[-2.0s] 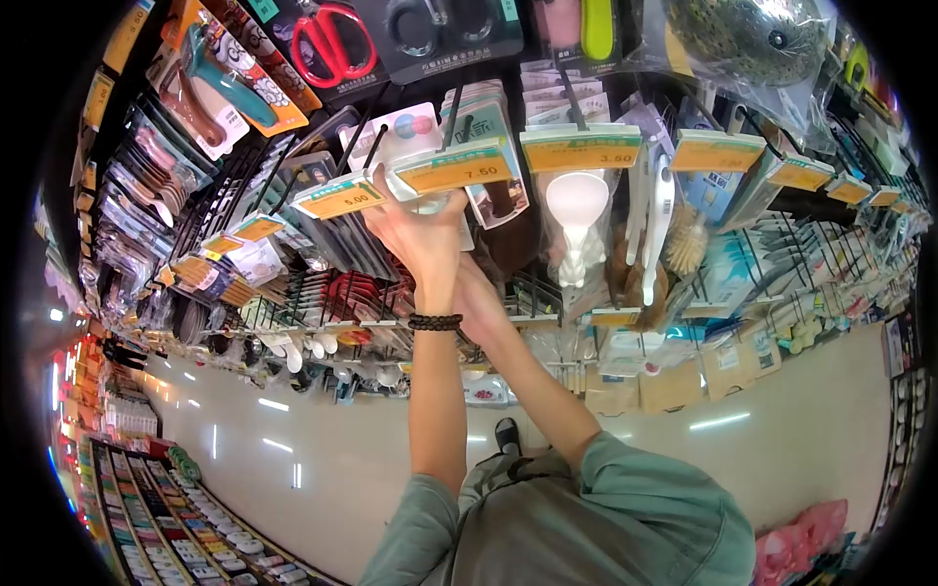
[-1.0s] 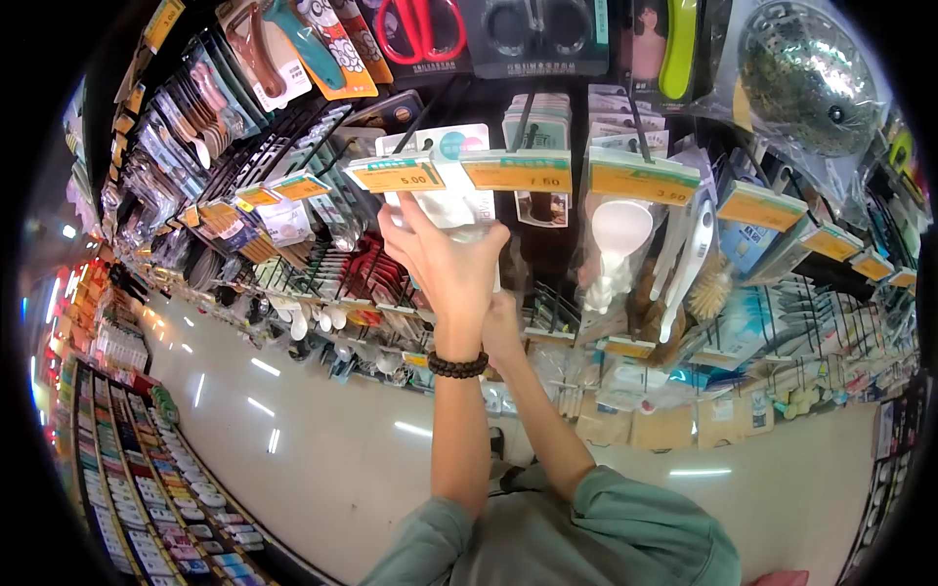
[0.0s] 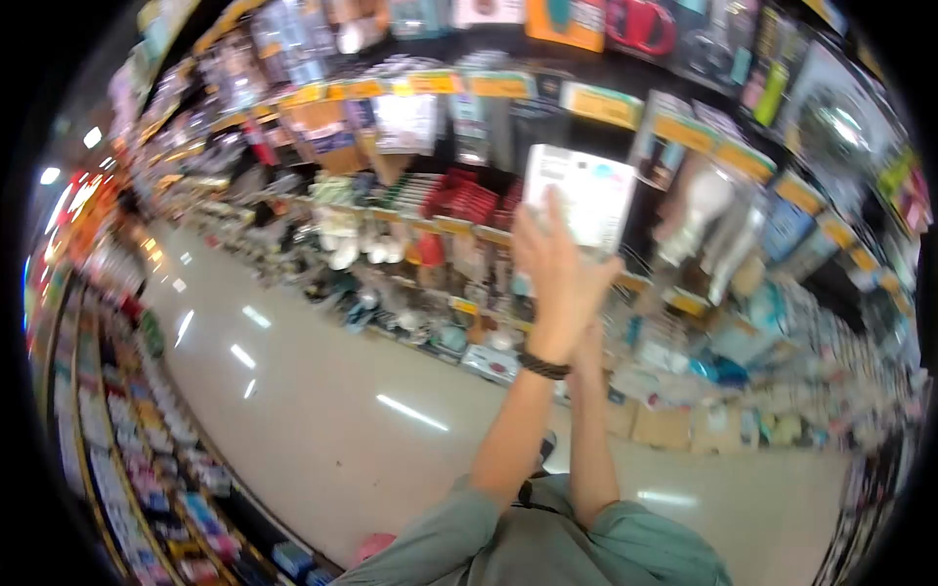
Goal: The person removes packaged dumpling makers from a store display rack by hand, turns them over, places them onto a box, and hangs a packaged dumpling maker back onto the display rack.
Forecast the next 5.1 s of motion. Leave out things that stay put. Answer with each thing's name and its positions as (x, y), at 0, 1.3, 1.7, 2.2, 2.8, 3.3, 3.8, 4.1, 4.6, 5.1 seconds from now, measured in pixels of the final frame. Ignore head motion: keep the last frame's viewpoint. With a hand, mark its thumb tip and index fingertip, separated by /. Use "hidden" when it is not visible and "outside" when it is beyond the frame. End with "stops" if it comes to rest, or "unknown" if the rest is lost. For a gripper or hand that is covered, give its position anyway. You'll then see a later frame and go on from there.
packaged white dumpling maker: (577, 208) outside (780, 583) (841, 527) (863, 508) (875, 499) hidden hidden hidden hidden
left hand: (604, 262)/(546, 191) outside/(777, 575) outside/(803, 570) (844, 544)/(857, 516) (864, 521)/(870, 500) unknown
right hand: (558, 311)/(557, 302) outside outside (835, 537)/(846, 533) (860, 519)/(864, 516) unknown

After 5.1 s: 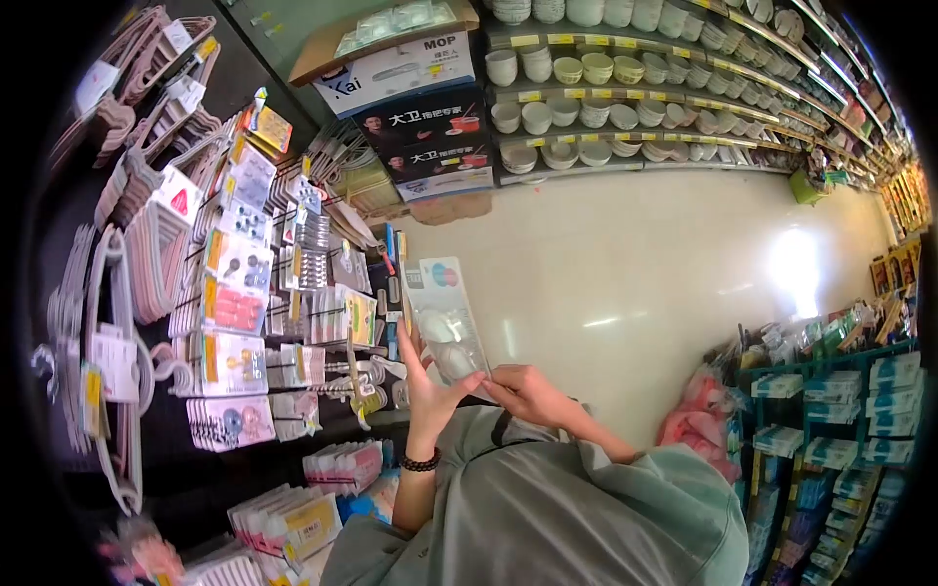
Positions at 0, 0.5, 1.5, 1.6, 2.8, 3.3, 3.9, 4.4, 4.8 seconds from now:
packaged white dumpling maker: (447, 325) (425, 157) (395, 44) (391, 33) (384, 34) (384, 34) hidden hidden hidden
packaged white dumpling maker: hidden hidden hidden hidden (416, 26) (499, 64) (622, 289) (697, 470) (673, 541)
left hand: (480, 375)/(399, 323) (390, 169)/(377, 152) (372, 59)/(370, 55) (372, 46)/(370, 43) (381, 48)/(386, 48) (443, 70)/(452, 70) (570, 230)/(581, 239) (705, 411)/(703, 421) (700, 499)/(693, 502)
right hand: (485, 387)/(499, 391) (452, 170)/(459, 192) (411, 41)/(412, 48) (408, 28)/(405, 34) (407, 44)/(406, 46) (462, 87)/(461, 92) (554, 292)/(551, 283) (649, 451)/(654, 438) (641, 520)/(649, 512)

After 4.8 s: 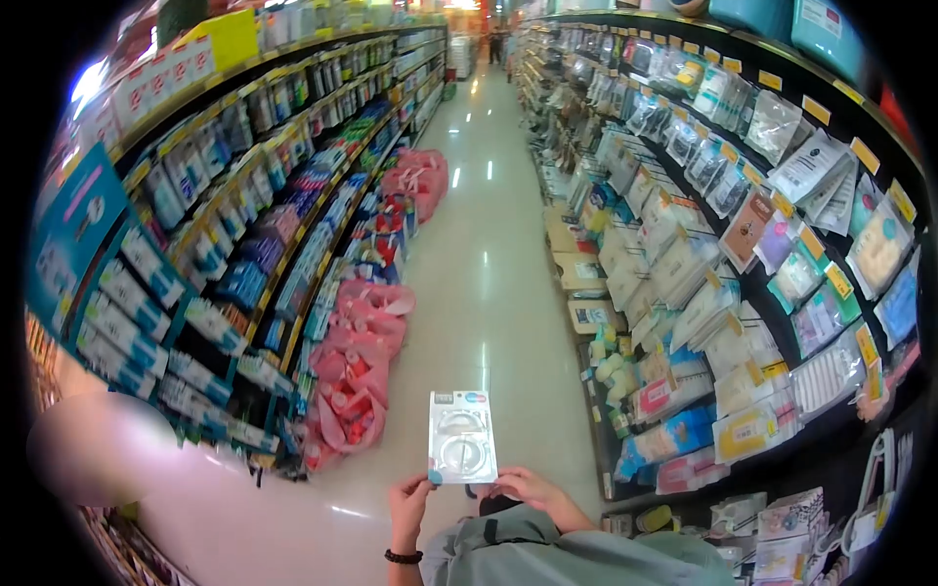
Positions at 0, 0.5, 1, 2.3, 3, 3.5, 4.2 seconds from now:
packaged white dumpling maker: (462, 437) (435, 300) (485, 232) (474, 143) (477, 126) (489, 102) (522, 96)
left hand: (429, 483)/(436, 480) (405, 340)/(408, 337) (454, 260)/(459, 261) (459, 152)/(461, 154) (462, 129)/(464, 131) (472, 105)/(474, 106) (506, 96)/(508, 97)
right hand: (496, 481)/(484, 484) (461, 333)/(452, 339) (499, 260)/(492, 263) (485, 152)/(480, 154) (485, 131)/(481, 132) (489, 106)/(487, 108) (519, 100)/(517, 101)

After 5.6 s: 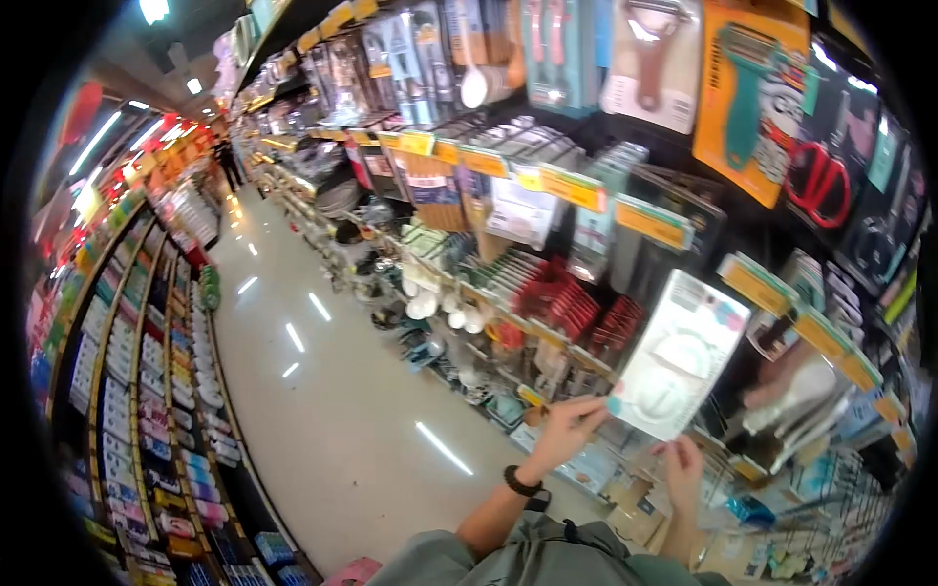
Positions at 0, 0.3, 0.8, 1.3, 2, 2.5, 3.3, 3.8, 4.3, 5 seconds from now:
packaged white dumpling maker: (679, 356) (690, 336) (694, 339) (696, 334) (703, 334) (710, 335) (730, 293) (743, 248) (743, 248) hidden
left hand: (605, 414)/(610, 401) (619, 389)/(627, 375) (621, 387)/(627, 377) (633, 375)/(637, 370) (651, 372)/(655, 370) (653, 369)/(654, 373) (682, 332)/(683, 341) (689, 308)/(685, 298) (677, 446)/(683, 441) outside
right hand: (666, 443)/(657, 440) (685, 421)/(677, 419) (689, 417)/(680, 418) (690, 404)/(681, 402) (710, 403)/(701, 400) (708, 413)/(699, 413) (739, 368)/(725, 370) (726, 377)/(736, 360) (711, 457)/(710, 443) outside

